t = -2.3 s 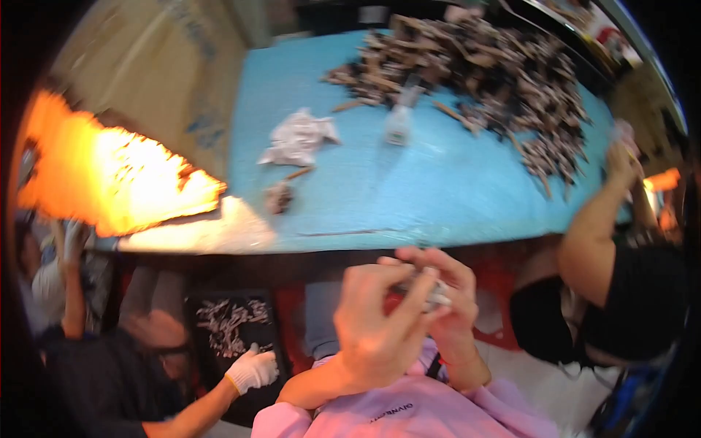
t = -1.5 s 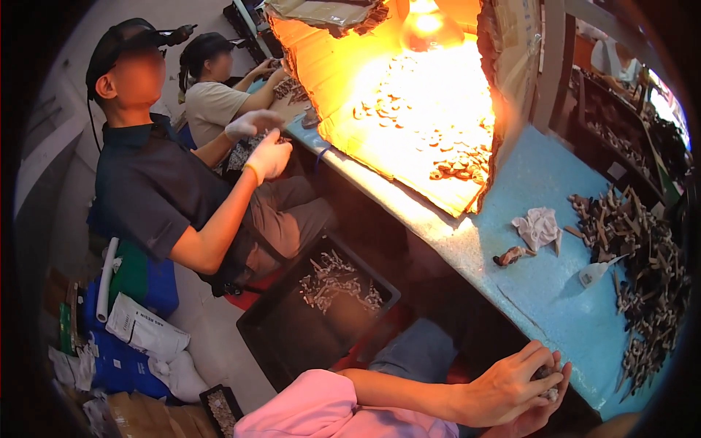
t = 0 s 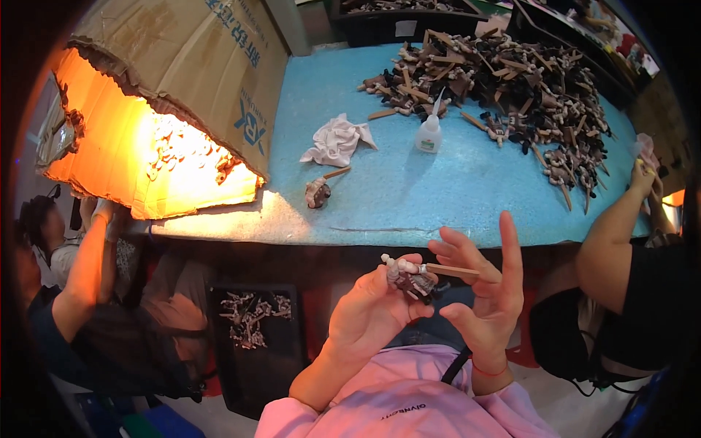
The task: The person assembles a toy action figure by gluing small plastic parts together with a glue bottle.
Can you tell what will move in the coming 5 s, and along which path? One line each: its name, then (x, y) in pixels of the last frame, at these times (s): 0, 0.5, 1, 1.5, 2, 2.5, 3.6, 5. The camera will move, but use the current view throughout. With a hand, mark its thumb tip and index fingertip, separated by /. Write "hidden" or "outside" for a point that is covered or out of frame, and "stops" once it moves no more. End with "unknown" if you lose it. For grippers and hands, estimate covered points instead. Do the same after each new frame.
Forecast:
toy figure with brown sword: (412, 278) (418, 287) (420, 288) (411, 288) (404, 290) (436, 267) hidden hidden
left hand: (372, 270)/(414, 264) (372, 289)/(409, 285) (391, 297)/(424, 274) (372, 270)/(411, 291) (365, 263)/(411, 296) (369, 274)/(410, 279) (347, 274)/(352, 267) (226, 106)/(228, 105)
right hand: (429, 315)/(500, 212) (428, 308)/(437, 270) (433, 295)/(441, 265) (413, 319)/(435, 287) (401, 318)/(426, 290) (452, 279)/(462, 261) (481, 103)/(480, 96) (439, 194)/(433, 181)

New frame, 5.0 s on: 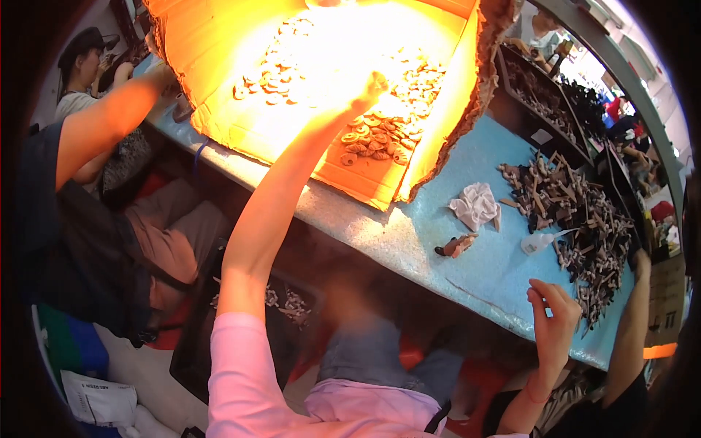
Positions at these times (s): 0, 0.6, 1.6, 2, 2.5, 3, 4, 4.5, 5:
toy figure with brown sword: (456, 246) (456, 246) (456, 246) (454, 246) (475, 287) (490, 307) (487, 311) (488, 315) (490, 325)
small gray plastic collar ring: hidden hidden (467, 334) (504, 317) (495, 314) (493, 317) (488, 320) (487, 328) (486, 336)
left hand: (376, 89)/(375, 88) (386, 93)/(383, 91) (450, 337)/(460, 325) (441, 265)/(447, 235) (459, 289)/(468, 277) (466, 310)/(477, 293) (459, 321)/(475, 295) (472, 334)/(488, 299) (467, 339)/(493, 305)
right hand: (533, 295)/(537, 286) (526, 305)/(530, 293) (477, 335)/(479, 325) (507, 320)/(507, 304) (499, 318)/(501, 301) (498, 324)/(500, 306) (495, 324)/(508, 305) (489, 331)/(507, 311) (497, 342)/(509, 310)

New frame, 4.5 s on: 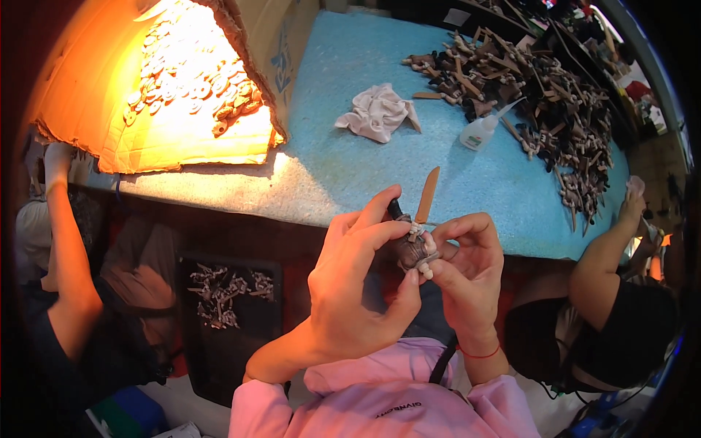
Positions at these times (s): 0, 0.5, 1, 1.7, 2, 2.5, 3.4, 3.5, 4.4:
toy figure with brown sword: (413, 245) (420, 259) (443, 265) (451, 263) (452, 260) (454, 259) (455, 251) (455, 253) (441, 237)
small gray plastic collar ring: (423, 262) (425, 274) (441, 281) (447, 276) (446, 272) (448, 271) (448, 267) (448, 270) (412, 237)
left hand: (407, 273)/(403, 225) (402, 281)/(414, 232) (421, 289)/(445, 244) (418, 287)/(450, 239) (422, 283)/(450, 240) (422, 280)/(456, 234) (443, 284)/(460, 222) (439, 289)/(462, 223) (401, 239)/(435, 218)
right hand: (428, 265)/(450, 232) (447, 277)/(452, 230) (452, 283)/(448, 223) (456, 280)/(453, 203) (450, 282)/(461, 186) (458, 282)/(469, 172) (458, 263)/(482, 165) (460, 265)/(481, 166) (459, 256)/(477, 184)

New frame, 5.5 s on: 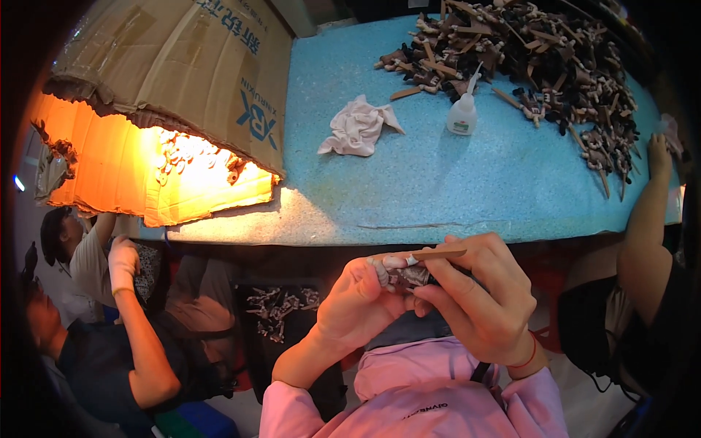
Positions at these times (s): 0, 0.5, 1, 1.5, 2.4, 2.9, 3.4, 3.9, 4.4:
toy figure with brown sword: (406, 274) (411, 270) (428, 272) (427, 285) (430, 284) (431, 290) (426, 286) (429, 291) (437, 301)
small gray plastic collar ring: (382, 274) (390, 261) (409, 265) (405, 278) (412, 283) (412, 287) (406, 281) (408, 286) (419, 306)
left hand: (351, 283)/(420, 260) (356, 251)/(422, 256) (407, 280)/(394, 257) (407, 293)/(402, 266) (427, 308)/(410, 274) (418, 309)/(412, 278) (391, 298)/(404, 266) (401, 293)/(403, 218) (409, 325)/(438, 274)
right hand: (426, 292)/(436, 262) (428, 289)/(447, 261) (443, 290)/(459, 264) (442, 304)/(450, 284) (442, 303)/(455, 278) (441, 308)/(458, 285) (438, 303)/(457, 280) (439, 309)/(458, 287) (444, 307)/(457, 293)

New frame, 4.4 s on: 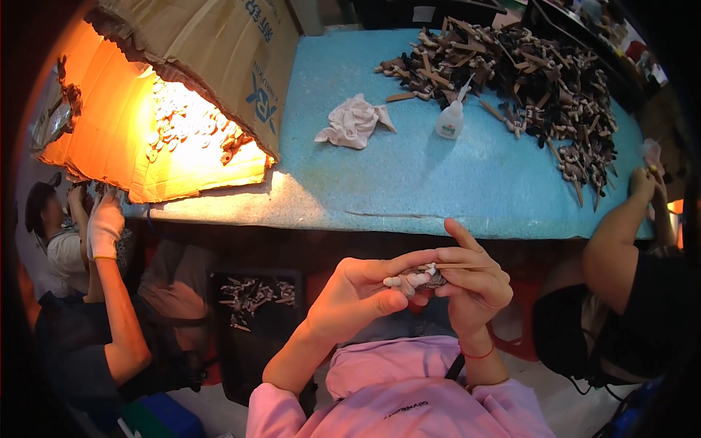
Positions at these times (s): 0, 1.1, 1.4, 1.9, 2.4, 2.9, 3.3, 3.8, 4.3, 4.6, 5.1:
toy figure with brown sword: (421, 280) (408, 267) (414, 263) (431, 245) (434, 234) (457, 246) (448, 254) (447, 252) (447, 250) (443, 251) (437, 252)
small gray plastic collar ring: (404, 285) (406, 285) (414, 280) (434, 259) (439, 246) (458, 258) (443, 270) (442, 268) (442, 265) (437, 267) (430, 269)
left hand: (396, 298)/(422, 255) (414, 301)/(408, 250) (420, 300)/(416, 244) (420, 275)/(418, 228) (439, 269)/(427, 223) (452, 277)/(450, 230) (450, 280)/(442, 234) (454, 277)/(435, 226) (456, 276)/(423, 215) (455, 279)/(416, 216) (450, 283)/(407, 216)
right hand: (427, 288)/(439, 273) (413, 289)/(466, 181) (417, 283)/(469, 180) (436, 263)/(473, 179) (449, 248)/(476, 173) (465, 262)/(499, 189) (451, 276)/(487, 200) (450, 275)/(489, 200) (451, 274)/(491, 197) (445, 276)/(484, 197) (436, 276)/(479, 195)

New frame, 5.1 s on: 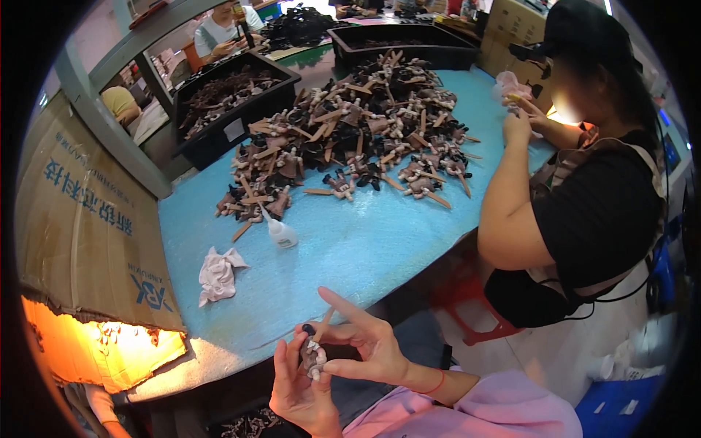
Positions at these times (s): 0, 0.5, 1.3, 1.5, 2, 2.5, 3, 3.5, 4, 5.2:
toy figure with brown sword: (312, 355) (324, 351) (309, 358) (308, 357) (309, 355) (313, 356) (309, 364) (307, 372) (317, 371) (313, 371)
small gray plastic collar ring: (314, 369) (327, 366) (295, 363) (290, 362) (294, 359) (299, 355) (293, 363) (291, 367) (308, 376) (306, 379)
left hand: (332, 373)/(278, 339) (339, 370)/(279, 336) (281, 371)/(307, 330) (273, 369)/(300, 334) (279, 360)/(287, 339) (282, 356)/(310, 335) (271, 360)/(310, 340) (271, 373)/(315, 366) (296, 394)/(307, 356) (305, 393)/(305, 361)
right hand: (325, 370)/(323, 290) (335, 367)/(336, 283) (333, 362)/(350, 270) (326, 364)/(316, 330) (322, 368)/(319, 342) (322, 376)/(321, 351) (326, 379)/(316, 354) (328, 391)/(316, 365) (336, 371)/(322, 349) (332, 368)/(320, 345)

